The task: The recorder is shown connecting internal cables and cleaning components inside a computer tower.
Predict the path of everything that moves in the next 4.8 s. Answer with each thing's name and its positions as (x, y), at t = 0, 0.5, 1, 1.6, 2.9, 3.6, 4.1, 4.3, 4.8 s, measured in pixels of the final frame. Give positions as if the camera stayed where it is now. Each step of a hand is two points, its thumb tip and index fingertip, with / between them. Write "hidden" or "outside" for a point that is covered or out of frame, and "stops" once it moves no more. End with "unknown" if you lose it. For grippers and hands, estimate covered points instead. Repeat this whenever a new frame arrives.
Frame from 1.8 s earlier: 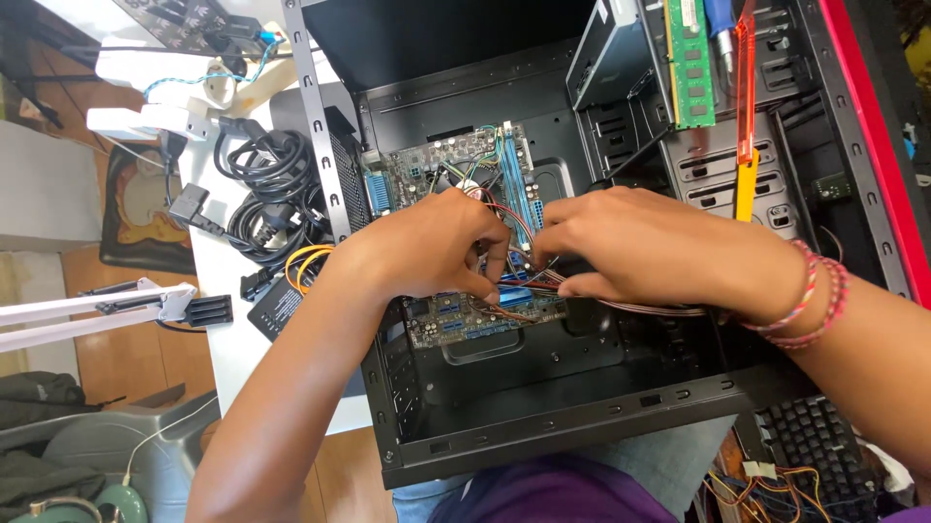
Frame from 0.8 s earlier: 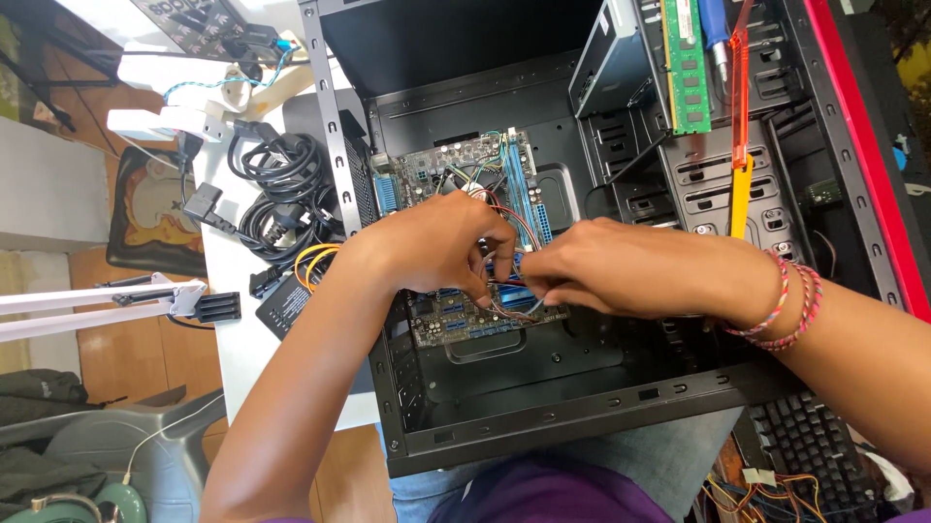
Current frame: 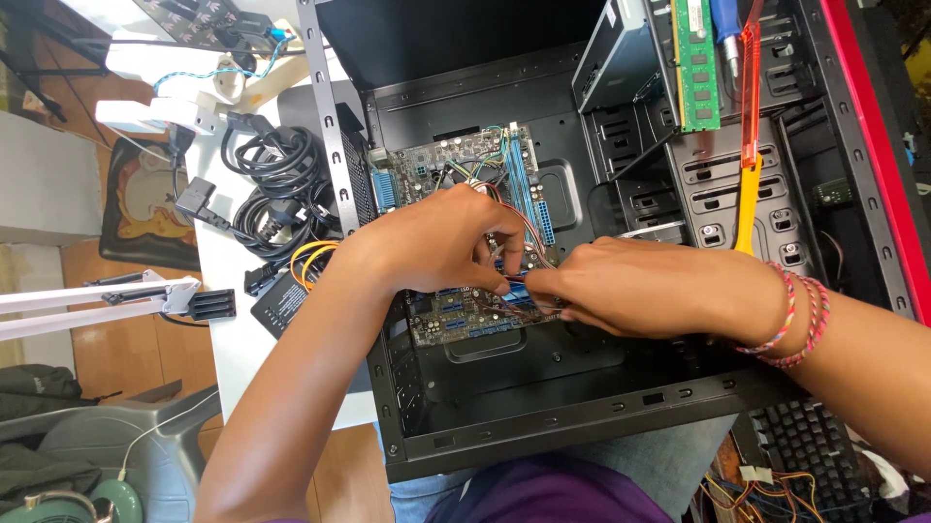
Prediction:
left hand: (500, 292)/(504, 268) (496, 278)/(500, 270) (496, 272)/(491, 266) (498, 278)/(511, 251) (490, 276)/(485, 249) (491, 276)/(485, 251) (495, 278)/(484, 252) (490, 276)/(482, 254) (489, 273)/(484, 252)
right hand: (564, 319)/(540, 299) (613, 342)/(569, 344) (570, 335)/(575, 330) (560, 314)/(575, 311) (550, 314)/(560, 313) (552, 315)/(569, 311) stops

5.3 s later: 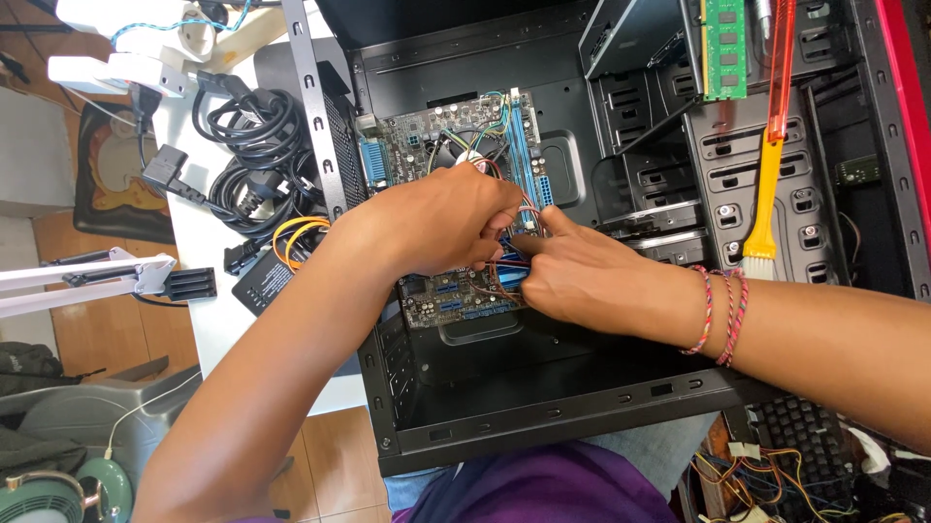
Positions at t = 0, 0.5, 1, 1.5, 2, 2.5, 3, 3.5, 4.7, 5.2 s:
bundle of thin multicolored wires: (511, 254) (507, 262) (506, 262) (506, 264) (506, 262) (510, 262) (503, 265) (509, 272) (542, 260) (515, 255)
left hand: (489, 253)/(478, 233) (490, 253)/(483, 231) (492, 252)/(482, 231) (489, 252)/(484, 228) (488, 247)/(480, 230) (500, 249)/(485, 227) (494, 248)/(482, 227) (505, 257)/(482, 233) (490, 224)/(489, 206) (471, 257)/(483, 248)
right hand: (549, 300)/(569, 299) (550, 306)/(565, 301) (558, 312)/(559, 302) (544, 304)/(545, 296) (545, 305)/(552, 301) (552, 305)/(560, 301) (538, 303)/(550, 301) (546, 303)/(551, 299) (568, 256)/(554, 251) (552, 260)/(544, 248)

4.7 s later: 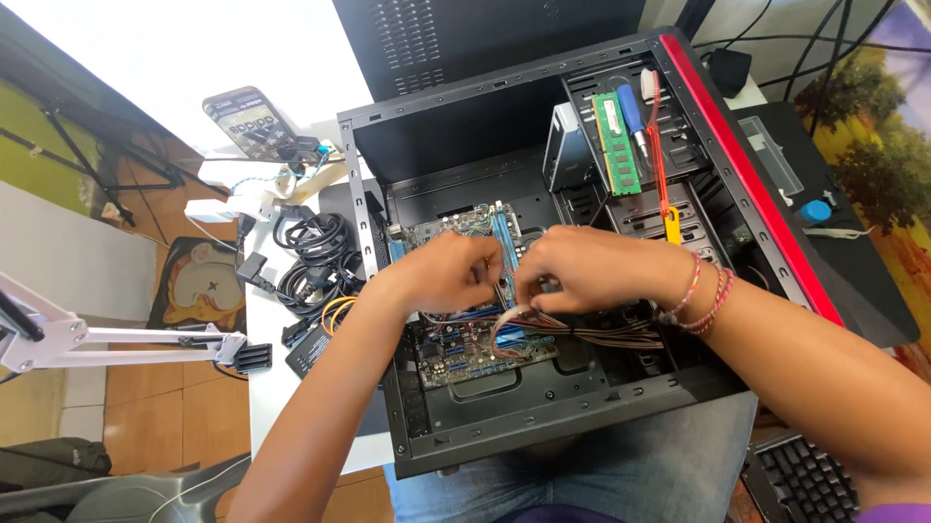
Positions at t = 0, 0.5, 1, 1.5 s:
bundle of thin multicolored wires: (524, 315) (507, 317) (512, 318) (514, 295)
left hand: (485, 291)/(484, 279) (474, 321)/(485, 316) (484, 321)/(482, 317) (493, 293)/(497, 291)
right hand: (539, 308)/(530, 306) (530, 314)/(526, 308) (531, 325)/(517, 303) (541, 302)/(528, 293)

